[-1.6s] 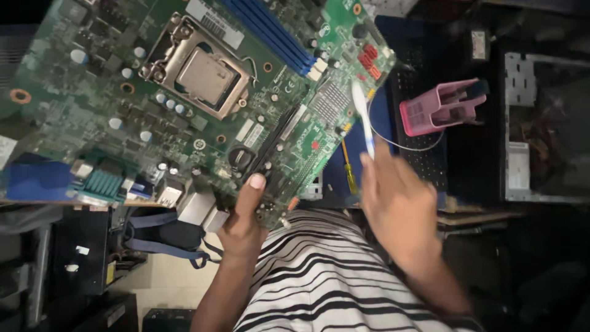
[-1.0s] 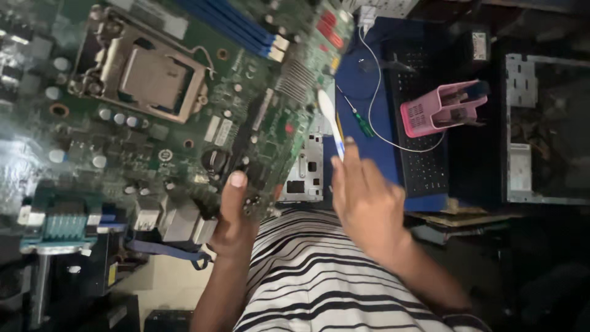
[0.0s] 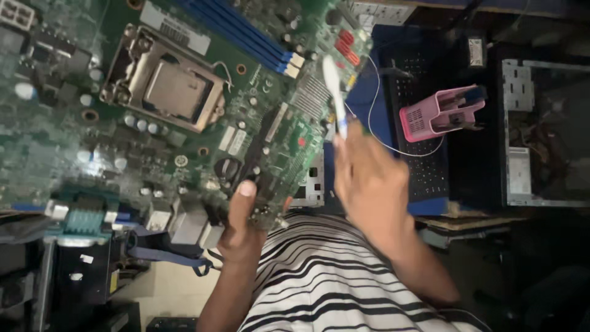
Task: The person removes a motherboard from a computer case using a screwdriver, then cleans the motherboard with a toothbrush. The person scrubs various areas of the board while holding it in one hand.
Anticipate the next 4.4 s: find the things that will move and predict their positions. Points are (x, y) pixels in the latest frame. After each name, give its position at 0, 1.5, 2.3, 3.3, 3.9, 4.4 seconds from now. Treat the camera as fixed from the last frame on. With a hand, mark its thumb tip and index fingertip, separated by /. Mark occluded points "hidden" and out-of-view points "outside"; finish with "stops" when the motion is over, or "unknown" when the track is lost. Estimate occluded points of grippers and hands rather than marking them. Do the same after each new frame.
green motherboard: (180, 92) (177, 80) (220, 81) (202, 80) (176, 115) (189, 128)
white and blue toothbrush: (342, 124) (356, 151) (405, 134) (412, 138) (334, 175) (342, 166)
left hand: (248, 186)/(269, 166) (235, 179)/(234, 151) (229, 180)/(225, 151) (221, 175)/(227, 154) (264, 194)/(294, 181) (276, 203)/(299, 186)
right hand: (344, 140)/(352, 121) (350, 154)/(359, 142) (396, 152)/(408, 125) (414, 152)/(434, 142) (339, 186)/(343, 166) (345, 182)/(352, 164)

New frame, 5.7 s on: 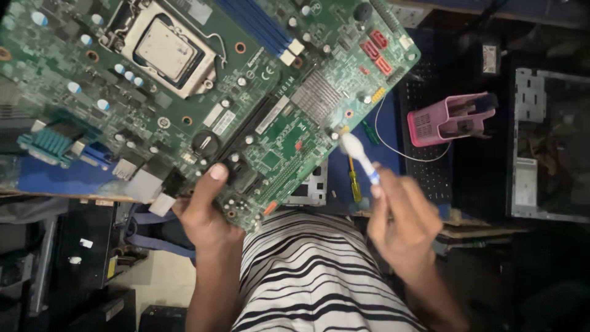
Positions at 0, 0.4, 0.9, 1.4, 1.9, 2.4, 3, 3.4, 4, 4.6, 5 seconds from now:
green motherboard: (194, 74) (191, 73) (202, 76) (215, 89) (216, 94) (216, 94) (224, 93) (212, 90) (203, 88) (211, 89) (203, 92)
white and blue toothbrush: (374, 179) (371, 183) (416, 159) (400, 164) (393, 172) (407, 160) (408, 144) (428, 142) (424, 137) (408, 137) (393, 151)
left hand: (219, 172)/(214, 144) (218, 170)/(210, 141) (222, 177)/(220, 149) (245, 195)/(261, 169) (243, 203)/(256, 181) (242, 197)/(265, 184) (240, 198)/(258, 183) (237, 196)/(256, 184) (228, 191)/(241, 169) stops
right hand: (381, 185)/(378, 167) (385, 182)/(383, 165) (416, 166)/(418, 153) (396, 174)/(399, 161) (402, 170)/(405, 162) (416, 165)/(420, 156) (427, 146)/(427, 137) (425, 143)/(428, 135) (420, 140)/(422, 133) (412, 141)/(415, 136) (402, 146)/(407, 143)

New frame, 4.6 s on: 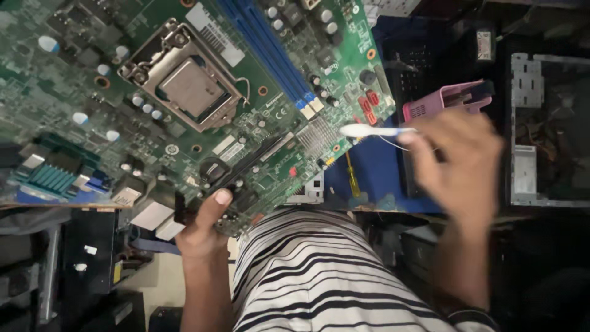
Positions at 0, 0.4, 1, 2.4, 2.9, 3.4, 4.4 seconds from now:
green motherboard: (198, 92) (190, 96) (186, 99) (281, 141) (282, 149) (247, 134) (221, 125)
white and blue toothbrush: (401, 132) (386, 148) (363, 169) (383, 139) (391, 149) (379, 195) (341, 188)
left hand: (222, 196)/(233, 177) (224, 197)/(234, 176) (235, 202)/(246, 179) (243, 201)/(245, 182) (274, 214)/(284, 190) (274, 179)/(278, 152) (270, 166)/(269, 134)
right hand: (405, 136)/(407, 131) (395, 142)/(400, 138) (362, 171)/(369, 170) (377, 162)/(360, 147) (372, 186)/(359, 165) (390, 203)/(371, 204) (346, 194)/(344, 190)

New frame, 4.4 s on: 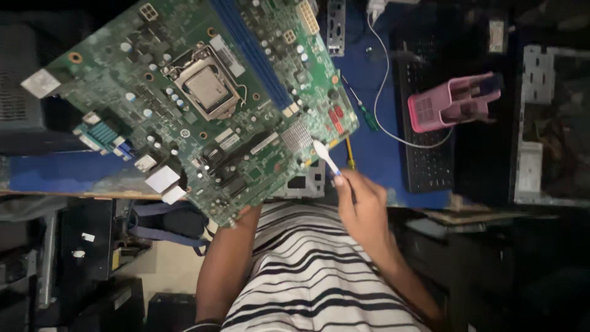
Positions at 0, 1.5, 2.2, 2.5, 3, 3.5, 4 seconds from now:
green motherboard: (214, 103) (304, 68) (318, 74) (318, 73) (324, 76) (298, 78) (301, 82)
white and blue toothbrush: (336, 172) (404, 129) (419, 136) (424, 132) (429, 135) (423, 161) (403, 156)
left hand: (265, 147)/(264, 115) (287, 168)/(283, 144) (293, 164)/(301, 155) (287, 167)/(305, 155) (300, 171)/(301, 150) (284, 176)/(287, 160) (285, 167)/(295, 149)
right hand: (342, 179)/(340, 175) (368, 136)/(366, 112) (384, 144)/(384, 119) (390, 144)/(390, 120) (397, 146)/(393, 118) (407, 168)/(386, 141) (366, 159)/(366, 140)

